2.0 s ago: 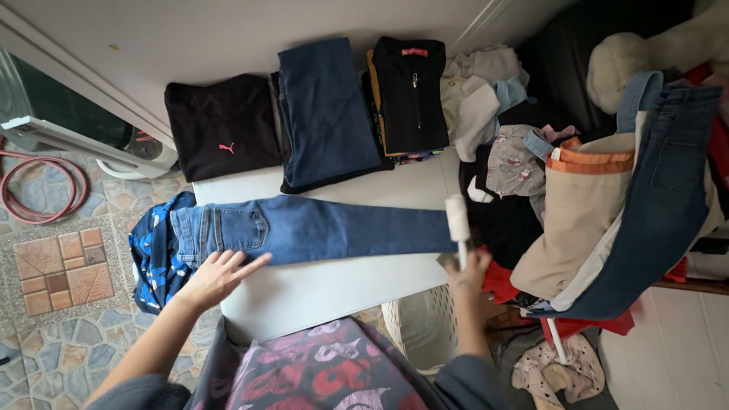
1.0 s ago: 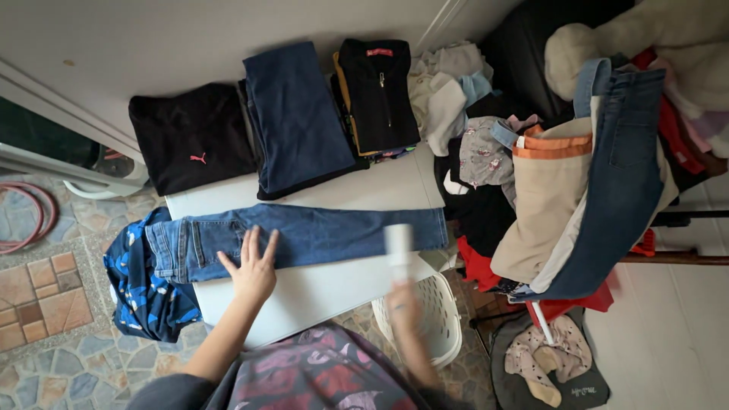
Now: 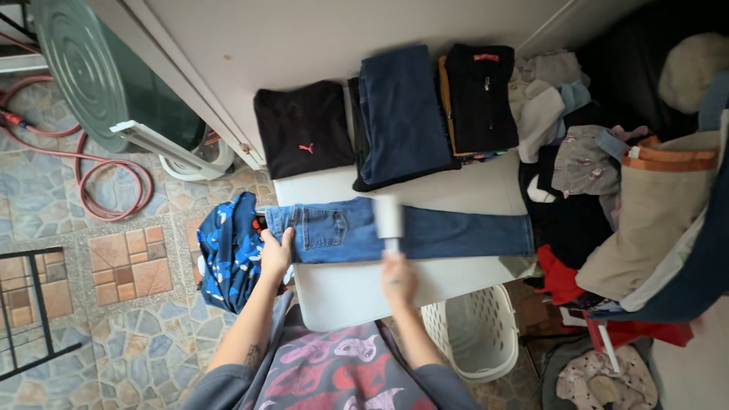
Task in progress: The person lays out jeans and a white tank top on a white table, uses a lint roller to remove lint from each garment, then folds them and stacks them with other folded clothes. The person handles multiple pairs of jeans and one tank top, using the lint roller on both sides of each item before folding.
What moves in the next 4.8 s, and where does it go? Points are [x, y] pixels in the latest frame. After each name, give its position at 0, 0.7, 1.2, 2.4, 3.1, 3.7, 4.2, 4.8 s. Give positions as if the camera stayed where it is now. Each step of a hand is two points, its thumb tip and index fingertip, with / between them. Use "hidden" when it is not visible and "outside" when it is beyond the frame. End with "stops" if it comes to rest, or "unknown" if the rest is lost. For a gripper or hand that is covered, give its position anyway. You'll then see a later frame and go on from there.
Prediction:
white lint roller: [388, 221] [305, 238] [426, 229] [539, 199] stops
faded blue jeans: [387, 231] [389, 228] [380, 231] [363, 240] [373, 240] [387, 237] [357, 232] [420, 232]
left hand: [290, 229]/[274, 231] [277, 232]/[281, 231] [267, 226]/[272, 226] [286, 254]/[276, 247] [293, 251]/[283, 243] [293, 252]/[290, 244] [303, 246]/[313, 237] [433, 280]/[436, 229]
right hand: [379, 256]/[386, 260] [323, 267]/[332, 270] [420, 256]/[426, 261] [571, 208]/[582, 204] [543, 224]/[555, 227] [513, 244]/[535, 240] [381, 249]/[385, 226] [484, 253]/[461, 240]

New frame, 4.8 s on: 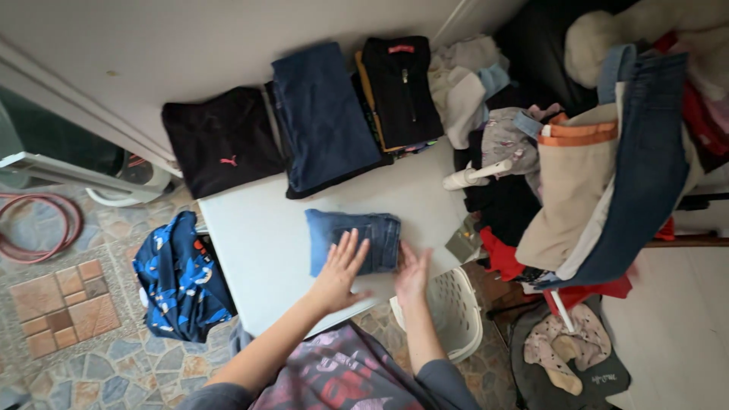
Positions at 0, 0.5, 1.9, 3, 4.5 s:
faded blue jeans: [353, 243] [348, 247] [326, 124] [336, 125] [336, 125]
darker blue jeans: [636, 177] [636, 177] [636, 177] [543, 337] [307, 250]
left hand: [369, 290]/[363, 240] [349, 242]/[334, 209] [323, 112]/[291, 104] [615, 364]/[659, 297] [232, 247]/[226, 252]
right hand: [422, 250]/[401, 240] [378, 246]/[387, 231] [445, 214]/[451, 200] outside/[662, 400] [455, 219]/[470, 210]

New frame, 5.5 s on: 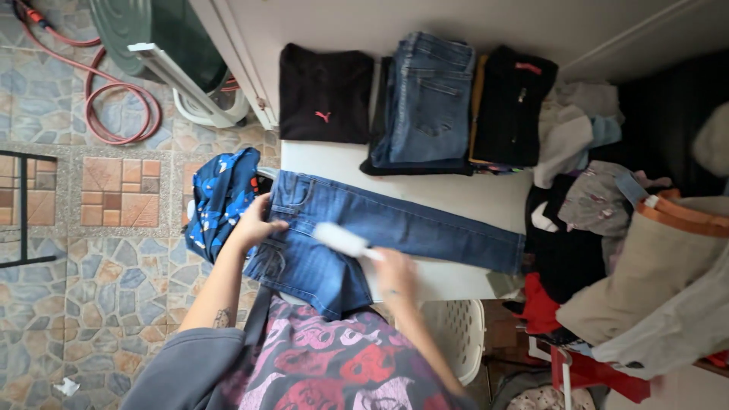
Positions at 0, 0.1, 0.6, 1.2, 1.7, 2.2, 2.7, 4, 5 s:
white lint roller: [344, 240] [312, 234] [321, 202] [322, 223] [351, 230] [359, 201] [365, 195] [530, 216] [578, 220]
darker blue jeans: [359, 233] [357, 232] [349, 225] [351, 226] [357, 226] [349, 226] [345, 223] [355, 216] [396, 207]
left hand: [287, 225]/[273, 193] [287, 230]/[273, 194] [287, 230]/[269, 198] [288, 230]/[271, 199] [287, 229]/[269, 199] [282, 228]/[264, 198] [272, 219]/[256, 197] [358, 192]/[358, 187] [538, 231]/[544, 220]
right hand: [376, 260]/[376, 252] [344, 247]/[346, 240] [345, 218]/[346, 216] [347, 233]/[351, 225] [375, 240]/[378, 236] [382, 226]/[385, 222] [385, 217]/[392, 216] [501, 231]/[510, 233] [565, 232]/[568, 235]

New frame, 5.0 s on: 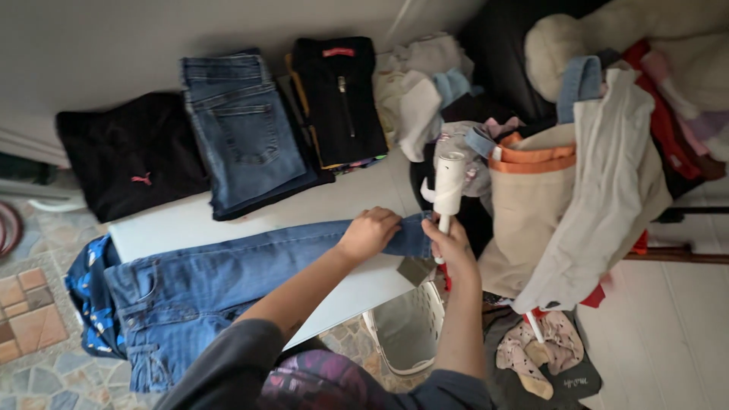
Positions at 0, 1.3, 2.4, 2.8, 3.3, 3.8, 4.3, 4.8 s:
white lint roller: [448, 189] [471, 185] [458, 171] [453, 177] [407, 194] [405, 215] [417, 198] [420, 174]
darker blue jeans: [245, 279] [281, 260] [275, 259] [274, 257] [264, 266] [261, 276] stops
left hand: [400, 231]/[402, 217] [352, 229]/[348, 210] [291, 282]/[284, 237] [283, 271]/[265, 231] [260, 295]/[249, 233] [260, 302]/[245, 242] [281, 267]/[304, 235] [294, 234]/[297, 210]
right hand: [425, 221]/[432, 220] [455, 202]/[459, 205] [441, 187]/[441, 195] [438, 196]/[442, 207] [410, 215]/[417, 202] [415, 230]/[424, 210] [413, 219]/[425, 225] [409, 201]/[415, 198]

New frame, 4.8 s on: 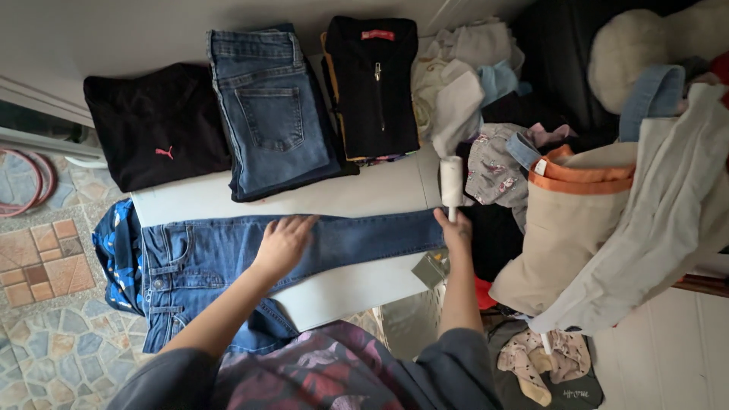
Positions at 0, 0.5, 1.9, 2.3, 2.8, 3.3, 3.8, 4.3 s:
white lint roller: [451, 184] [458, 191] [447, 183] [442, 188] [332, 256] [339, 258] [448, 239] [431, 249]
left hand: [308, 237]/[315, 212] [313, 219]/[321, 213] [325, 253]/[332, 223] [323, 257]/[328, 221] [266, 290]/[242, 246] [267, 302]/[242, 256] [267, 306]/[229, 248] [263, 311]/[218, 250]
right hand: [434, 212]/[441, 208] [438, 212]/[448, 210] [439, 205]/[451, 204] [437, 227]/[452, 217] [346, 289]/[352, 290] [352, 301]/[359, 300] [437, 274]/[432, 285] [428, 283]/[436, 285]

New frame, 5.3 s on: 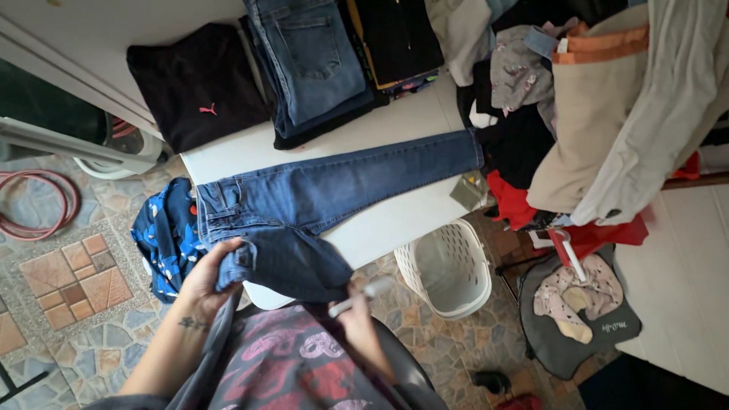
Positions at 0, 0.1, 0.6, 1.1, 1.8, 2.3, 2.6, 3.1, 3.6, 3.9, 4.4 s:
white lint roller: [367, 294] [396, 298] [523, 226] [338, 245] [292, 228] [309, 230] [316, 230] [465, 165] [453, 152] [468, 191] [467, 192]
darker blue jeans: [305, 216] [312, 216] [347, 194] [336, 201] [333, 195] [332, 196] [309, 196] [310, 201] [304, 204] [306, 204] [308, 210]
left hand: [237, 239]/[242, 241] [234, 240]/[239, 241] [239, 209]/[236, 191] [230, 246]/[229, 237] [218, 236]/[222, 243] [215, 232]/[216, 237] [195, 232]/[196, 241] [204, 232]/[199, 243] [208, 227]/[194, 239] stops
right hand: [355, 297]/[355, 295] [375, 288]/[377, 284] [463, 213]/[479, 199] [339, 279]/[346, 271] [309, 254]/[312, 250] [326, 258]/[328, 253] [341, 252]/[345, 248] [451, 193]/[453, 195] [443, 179]/[455, 185] [447, 213]/[463, 208] [457, 218]/[458, 221]

